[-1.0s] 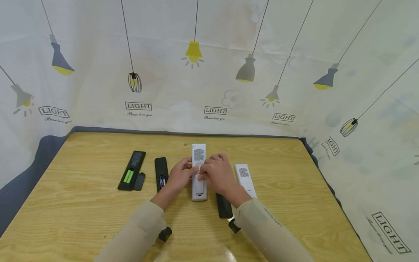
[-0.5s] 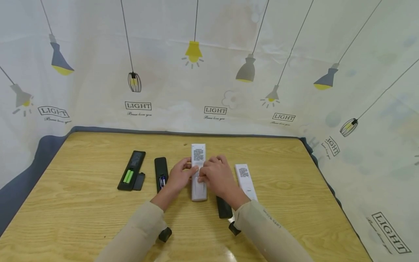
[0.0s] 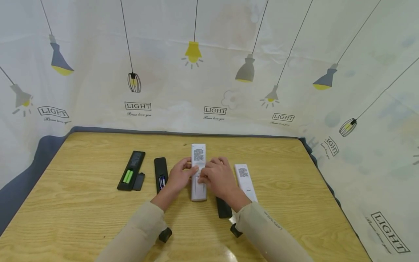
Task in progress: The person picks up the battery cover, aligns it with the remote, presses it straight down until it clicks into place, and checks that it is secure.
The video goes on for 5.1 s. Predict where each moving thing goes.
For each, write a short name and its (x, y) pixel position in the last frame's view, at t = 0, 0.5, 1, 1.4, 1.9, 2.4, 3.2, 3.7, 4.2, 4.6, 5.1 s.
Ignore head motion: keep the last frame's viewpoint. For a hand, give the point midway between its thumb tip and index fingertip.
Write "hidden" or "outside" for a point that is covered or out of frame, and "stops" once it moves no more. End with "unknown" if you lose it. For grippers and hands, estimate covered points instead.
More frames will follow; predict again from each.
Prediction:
white remote control: (199, 172) (199, 172) (199, 172) (199, 172) (199, 172) (199, 172) (199, 173) (199, 172) (201, 180) (201, 186) (200, 188)
white battery cover: (199, 186) (199, 187) (199, 187) (199, 187) (199, 187) (199, 187) (199, 187) (199, 187) (203, 194) (202, 200) (201, 201)
left hand: (198, 159) (198, 160) (198, 160) (198, 160) (198, 160) (198, 160) (198, 160) (197, 160) (200, 168) (201, 174) (199, 175)
right hand: (201, 177) (201, 175) (206, 170) (205, 171) (205, 172) (204, 173) (205, 173) (204, 174) (215, 166) (222, 165) (223, 168)

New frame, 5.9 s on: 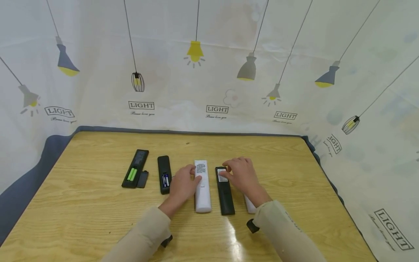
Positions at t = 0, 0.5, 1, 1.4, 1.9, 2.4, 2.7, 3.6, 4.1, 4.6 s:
rounded black remote control: (165, 175) (165, 175) (165, 174) (165, 174) (165, 174) (165, 174) (166, 174) (174, 172) (181, 173) (182, 173)
small black battery cover: (175, 181) (175, 181) (175, 181) (176, 183) (176, 184) (177, 184) (177, 185) (184, 180) stops
left hand: (199, 169) (177, 155) (163, 156) (165, 158) (167, 160) (168, 159) (169, 158) (175, 153) (182, 154) (183, 154)
right hand: (221, 168) (206, 171) (186, 174) (179, 177) (178, 178) (178, 178) (179, 176) (185, 172) (191, 171) (189, 171)

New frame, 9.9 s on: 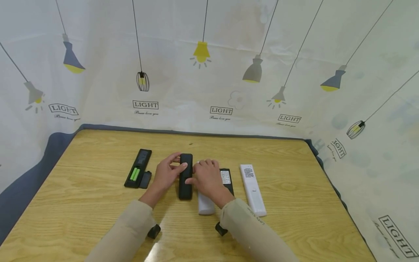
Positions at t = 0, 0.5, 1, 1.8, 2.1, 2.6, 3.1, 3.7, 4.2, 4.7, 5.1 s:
rounded black remote control: (186, 176) (185, 179) (183, 189) (183, 192) stops
small black battery cover: (185, 188) (185, 191) (183, 201) stops
wider black battery cover: (145, 180) (145, 180) (145, 180) (145, 180) (145, 180) (145, 180) (145, 180) (145, 180) (146, 185) (148, 189) (153, 183)
left hand: (186, 156) (185, 159) (185, 168) (184, 173) (184, 173) (170, 163) (138, 154) (140, 156) (144, 157) (146, 156) (148, 153)
right hand: (192, 176) (192, 176) (205, 171) (208, 172) (208, 172) (201, 173) (172, 175) (150, 176) (150, 181) (151, 182) (156, 174)

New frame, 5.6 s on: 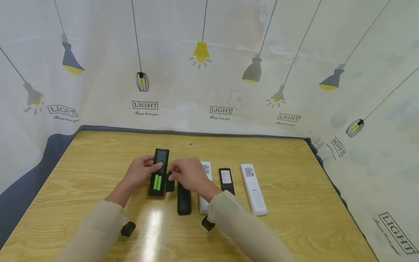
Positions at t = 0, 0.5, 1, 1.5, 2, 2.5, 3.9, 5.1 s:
wider black battery cover: (170, 183) (175, 183) (168, 183) (165, 183) (164, 187) (164, 187) (164, 189) hidden

